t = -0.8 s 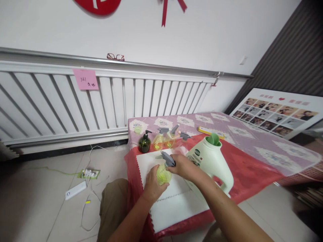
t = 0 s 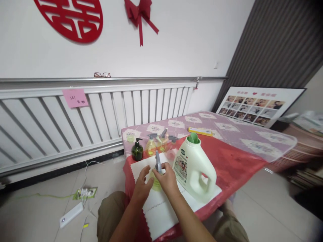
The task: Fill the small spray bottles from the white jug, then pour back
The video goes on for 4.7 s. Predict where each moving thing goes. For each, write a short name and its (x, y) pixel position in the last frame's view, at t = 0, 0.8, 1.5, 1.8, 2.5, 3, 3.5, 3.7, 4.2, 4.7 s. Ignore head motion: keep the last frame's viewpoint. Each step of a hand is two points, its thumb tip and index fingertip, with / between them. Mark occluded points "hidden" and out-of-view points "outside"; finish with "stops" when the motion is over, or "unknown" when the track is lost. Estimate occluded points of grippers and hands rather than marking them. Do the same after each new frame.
gray spray head with yellow-green trigger: (158, 163) (158, 164) (157, 167) (158, 167) (157, 171) (157, 171) (157, 170) stops
left hand: (153, 178)/(149, 166) (159, 170)/(157, 164) (158, 170)/(156, 166) (161, 172)/(157, 166) (160, 175)/(156, 166) (160, 175)/(158, 165) (160, 174)/(159, 164) (158, 172)/(159, 164) unknown
right hand: (154, 168)/(160, 170) (158, 174)/(159, 167) (158, 174)/(160, 166) (158, 174)/(159, 168) (157, 176)/(160, 169) (159, 174)/(160, 169) (158, 176)/(160, 169) (158, 178)/(160, 169) (160, 175)/(160, 164) (159, 174)/(159, 164)

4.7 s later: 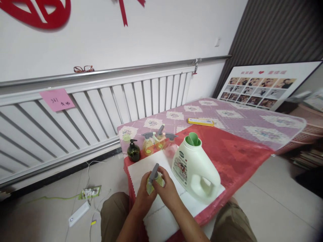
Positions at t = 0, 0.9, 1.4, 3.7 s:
yellow spray bottle: (155, 185) (155, 185) (155, 185) (195, 143)
gray spray head with yellow-green trigger: (153, 173) (153, 173) (147, 168) (194, 131)
left hand: (156, 187)/(151, 172) (156, 188)/(150, 172) (158, 195)/(151, 175) unknown
right hand: (155, 180)/(155, 168) (153, 183)/(155, 169) (157, 195)/(157, 171) (199, 144)/(204, 139)

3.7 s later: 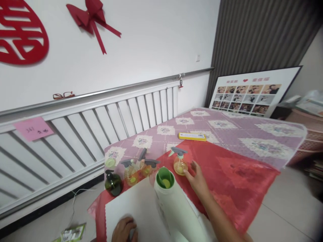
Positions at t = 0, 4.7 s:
yellow spray bottle: (180, 167) (174, 160)
pink spray bottle: (153, 177) (139, 221)
gray spray head with pink trigger: (151, 163) (132, 215)
right hand: (183, 169)/(190, 160) (128, 220)/(132, 205)

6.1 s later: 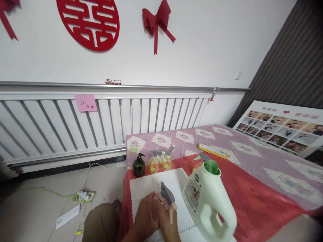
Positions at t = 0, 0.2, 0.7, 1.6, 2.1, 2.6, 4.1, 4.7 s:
pink spray bottle: (158, 210) (158, 208) (160, 206) (161, 206) (161, 206) (159, 207) (158, 208) (154, 201)
gray spray head with pink trigger: (167, 196) (168, 194) (191, 172) (138, 185) stops
white jug with green spout: (209, 204) (209, 204) (209, 204) (209, 204) (204, 195) (209, 203) (212, 217) (212, 218)
right hand: (159, 196)/(161, 185) (160, 195)/(161, 185) (176, 173)/(175, 171) (137, 182)/(140, 177) (200, 210)/(205, 197) (217, 217)/(219, 213) (206, 202)/(208, 207) (197, 196)/(206, 201)

